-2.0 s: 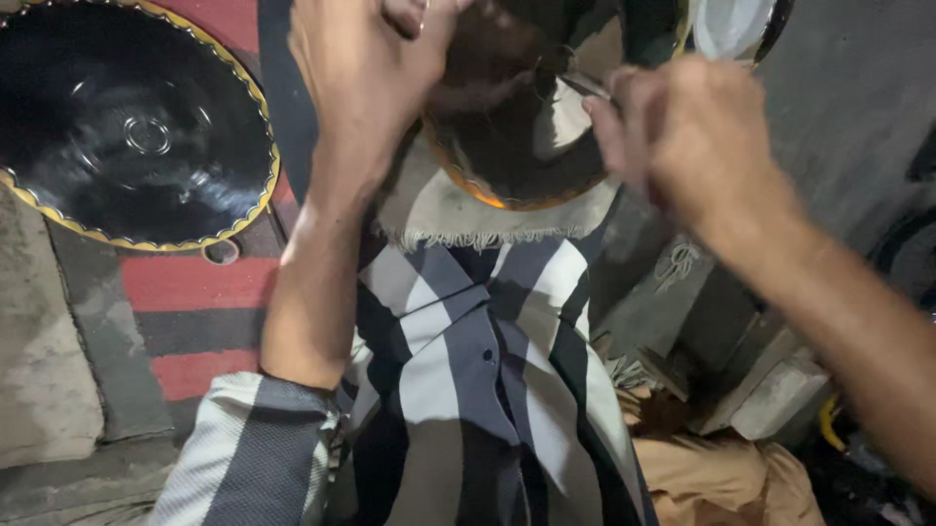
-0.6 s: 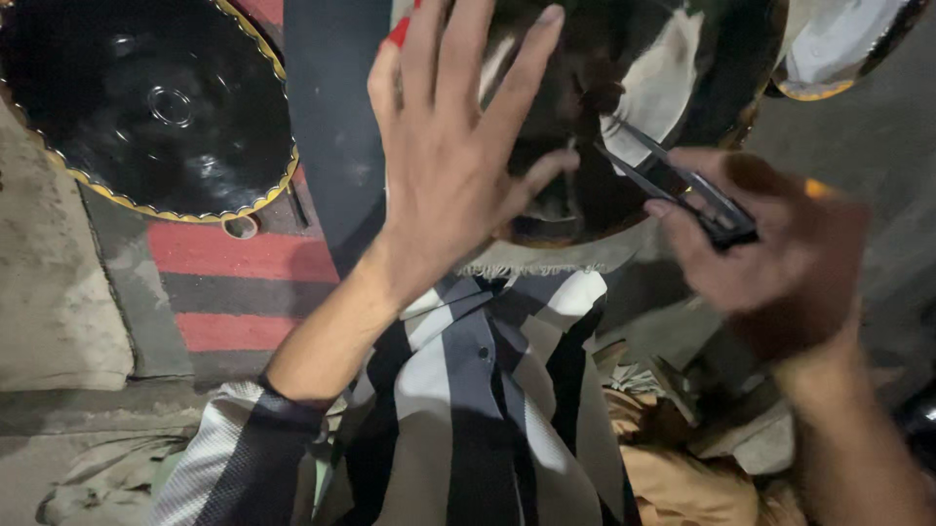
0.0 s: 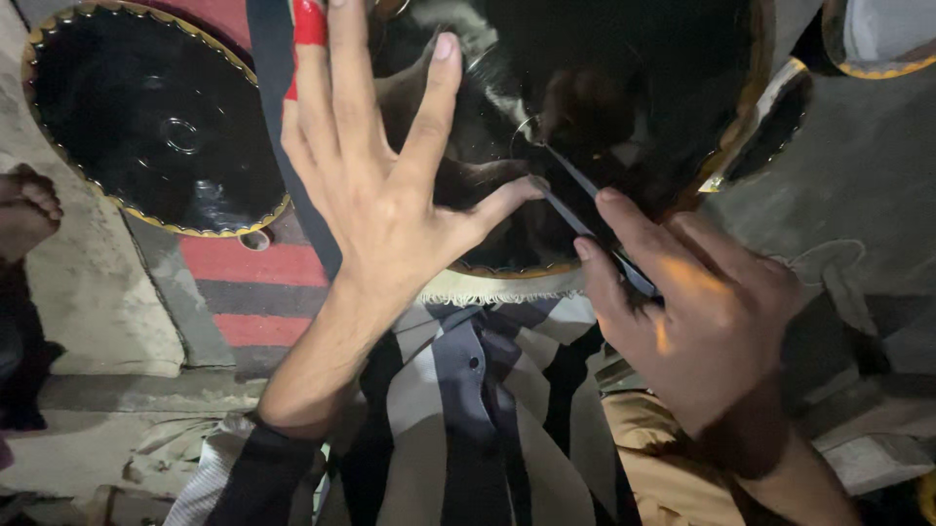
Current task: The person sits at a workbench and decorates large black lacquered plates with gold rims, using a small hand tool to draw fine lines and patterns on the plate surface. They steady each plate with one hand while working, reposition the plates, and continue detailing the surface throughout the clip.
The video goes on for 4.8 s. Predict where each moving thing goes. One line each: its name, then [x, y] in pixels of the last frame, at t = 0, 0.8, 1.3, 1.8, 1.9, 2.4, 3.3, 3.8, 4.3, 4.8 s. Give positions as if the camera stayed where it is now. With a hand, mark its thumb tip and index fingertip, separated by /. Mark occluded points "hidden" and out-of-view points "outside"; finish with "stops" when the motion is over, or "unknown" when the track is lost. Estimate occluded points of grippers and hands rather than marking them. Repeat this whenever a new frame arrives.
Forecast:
black plate with gold scalloped rim: [563, 110] [562, 111] [563, 114] [563, 127] [555, 128] [540, 131] [567, 138] [549, 130] stops
metal divider compass: [607, 234] [601, 220] [582, 223] [580, 191] [580, 184] [654, 220] [800, 292] [627, 387] [610, 382] [705, 279]
left hand: [520, 192]/[448, 46] [533, 183]/[449, 43] [561, 224]/[541, 136] [534, 241]/[523, 161] [535, 251]/[518, 167] [556, 249]/[520, 175] [603, 317]/[587, 208] [744, 488]/[629, 431] [719, 414]/[703, 436] [529, 229]/[465, 115]
right hand: [590, 252]/[610, 193] [588, 244]/[607, 187] [567, 246]/[588, 191] [581, 247]/[578, 196] [602, 250]/[579, 187] [637, 194]/[594, 152] [743, 300]/[809, 239] [602, 346]/[672, 308] [602, 360]/[701, 332] [691, 290]/[746, 258]

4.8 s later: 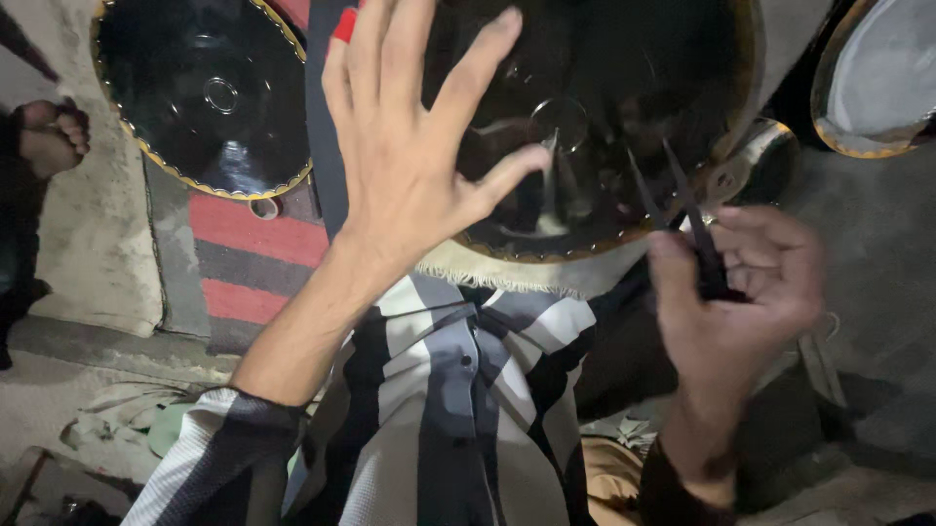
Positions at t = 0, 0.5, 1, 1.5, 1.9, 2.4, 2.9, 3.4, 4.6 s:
black plate with gold scalloped rim: [567, 110] [584, 91] [587, 87] [584, 92] [573, 102] [571, 111] [578, 107] [565, 95] [596, 64]
metal divider compass: [684, 226] [613, 156] [620, 151] [613, 141] [607, 135] [622, 145] [602, 134] [597, 130] [931, 76]
left hand: [536, 168]/[503, 29] [522, 139]/outside [522, 136]/outside [531, 136]/outside [538, 112]/[553, 77] [537, 121]/[547, 96] [528, 117]/[544, 103] [258, 85]/[189, 33] unknown
right hand: [671, 234]/[721, 211] [597, 178]/[629, 130] [611, 171]/[638, 127] [604, 165]/[634, 109] [613, 174]/[633, 105] [629, 156]/[657, 119] [613, 171]/[676, 143] [623, 156]/[655, 151] [814, 20]/[861, 62]

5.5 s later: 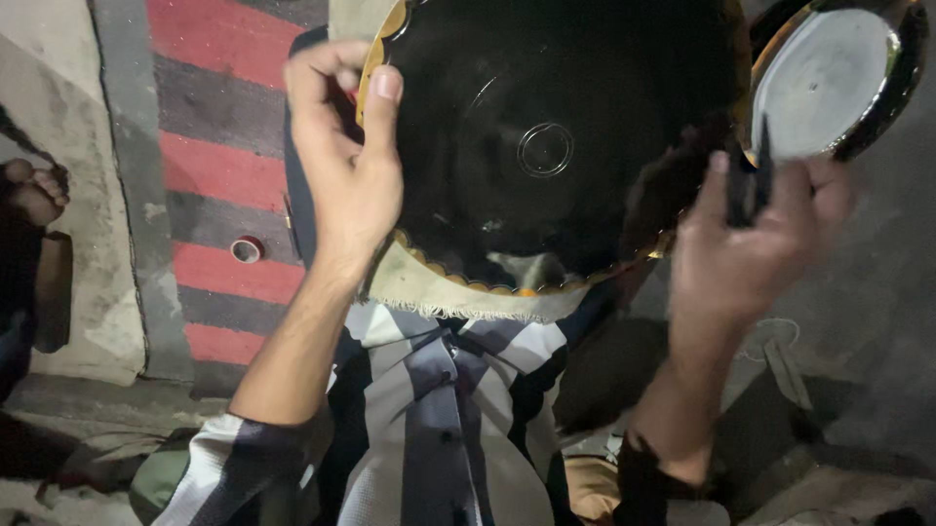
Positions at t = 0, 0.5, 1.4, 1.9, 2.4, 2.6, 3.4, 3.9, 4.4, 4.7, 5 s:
black plate with gold scalloped rim: [553, 134] [570, 111] [564, 112] [549, 134] [549, 134] [549, 134] [557, 127] [559, 118] [559, 120] [554, 115] [533, 129]
metal divider compass: [749, 178] [601, 195] [588, 164] [574, 236] [550, 300] [551, 299] [608, 203] [592, 180] [593, 175] [587, 158] [570, 164]
left hand: [400, 59]/[362, 45] [558, 139]/outside [526, 167]/outside [555, 248]/[546, 189] [545, 321]/[541, 302] [547, 323]/[538, 307] [537, 155]/[484, 20] [535, 154]/[484, 5] [533, 157]/[486, 2] [525, 162]/[507, 18] [522, 170]/[537, 129]
right hand: [694, 178]/[735, 175] [592, 212]/[625, 175] [579, 181]/[606, 134] [579, 256]/[593, 240] [529, 313]/[544, 304] [530, 312]/[546, 305] [592, 222]/[629, 188] [584, 194]/[612, 157] [584, 197]/[609, 151] [584, 181]/[600, 131] [568, 185]/[580, 137]

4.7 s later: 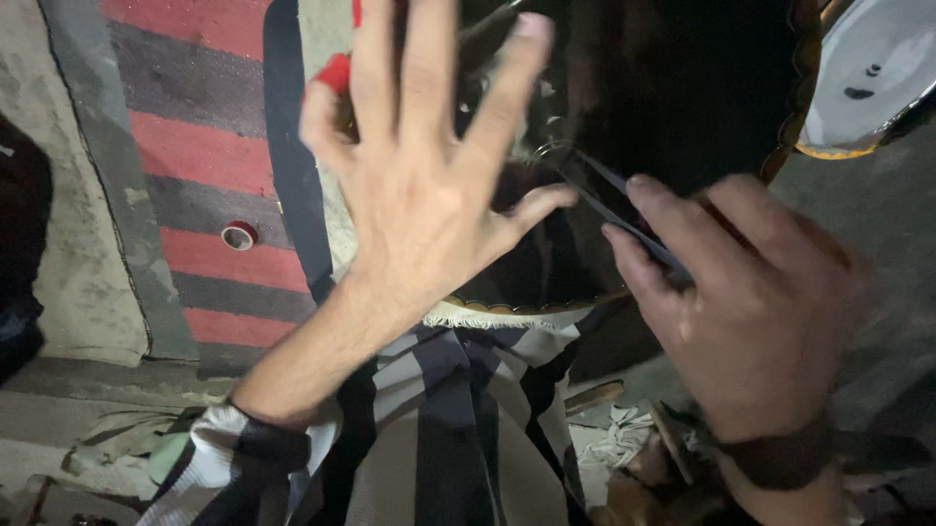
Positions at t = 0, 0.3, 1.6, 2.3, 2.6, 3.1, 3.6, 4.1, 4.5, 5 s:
black plate with gold scalloped rim: [582, 139] [557, 154] [543, 148] [551, 147] [561, 155] [544, 155] [535, 170] [72, 156] [125, 153] [136, 118]
black plate with gold scalloped rim: hidden hidden hidden hidden hidden hidden hidden [556, 181] [555, 171] [548, 140]
metal divider compass: [626, 216] [604, 224] [606, 221] [609, 215] [585, 195] [586, 212] [832, 375] [788, 325] [814, 332] [837, 130]
left hand: [546, 206]/[533, 42] [543, 221]/[565, 176] [553, 220]/[563, 174] [562, 220]/[566, 178] [529, 217]/[534, 141] [396, 107]/[334, 53] [317, 169]/[312, 166] outside [50, 252]/[36, 251] [396, 188]/[316, 106]
right hand: [619, 240]/[646, 189] [600, 244]/[621, 197] [593, 250]/[622, 201] [597, 249]/[625, 201] [604, 246]/[625, 196] [584, 258]/[621, 216] [764, 336]/[799, 338] [687, 291]/[717, 298] [718, 279]/[742, 329] [722, 96]/[741, 118]

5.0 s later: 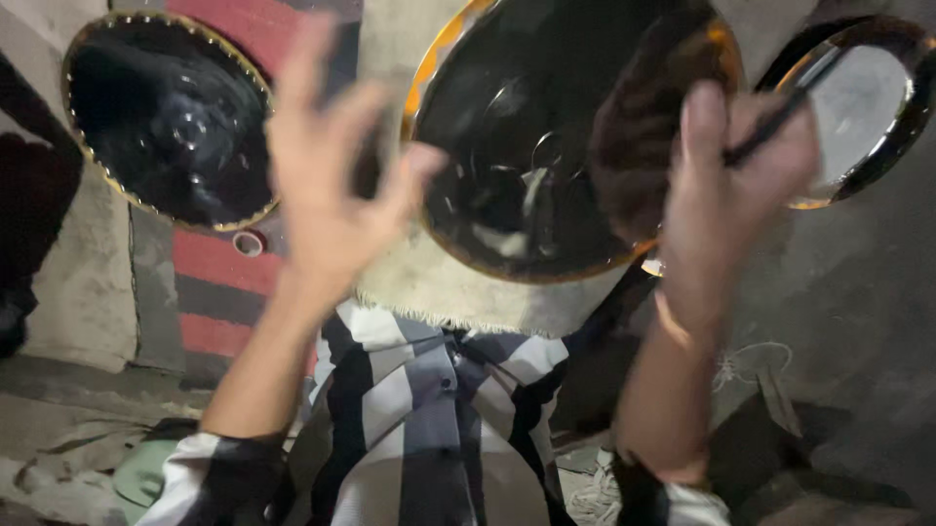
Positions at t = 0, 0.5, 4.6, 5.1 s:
black plate with gold scalloped rim: [556, 139] [587, 106] [563, 149] [563, 149]
metal divider compass: [780, 114] [623, 182] [564, 184] [666, 238]
left hand: [436, 149]/[386, 71] [583, 136]/outside unknown
right hand: [694, 86]/[710, 111] [615, 204]/[646, 162] [568, 208]/[599, 179] [668, 256]/[680, 241]

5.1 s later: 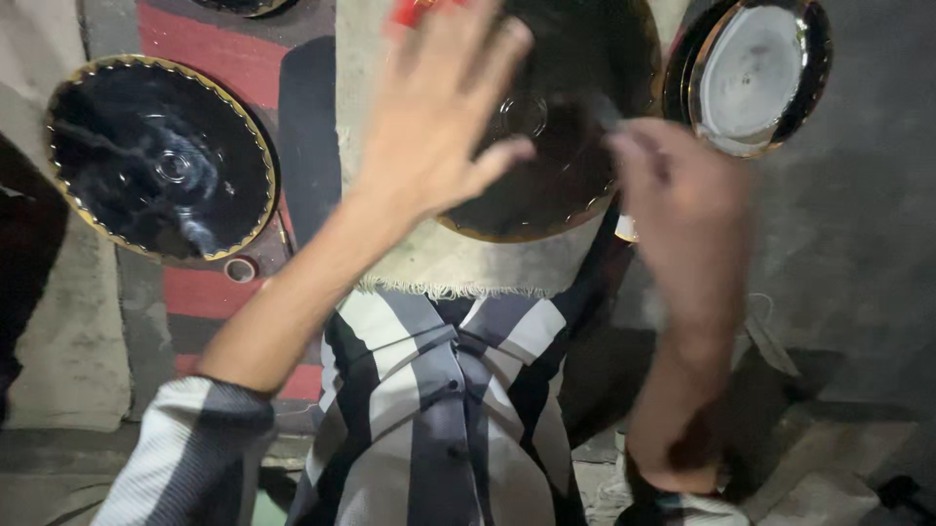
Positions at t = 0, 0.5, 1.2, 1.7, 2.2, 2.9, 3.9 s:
metal divider compass: [622, 131] [625, 289] [636, 283] hidden hidden hidden hidden
wooden-handled scribing tool: hidden hidden hidden hidden [656, 253] [687, 247] [605, 162]
right hand: [626, 143]/[634, 135] [613, 255]/[624, 242] [630, 255]/[635, 245] [639, 246]/[640, 250] [640, 215]/[657, 211] [673, 221]/[690, 218] [567, 166]/[587, 151]

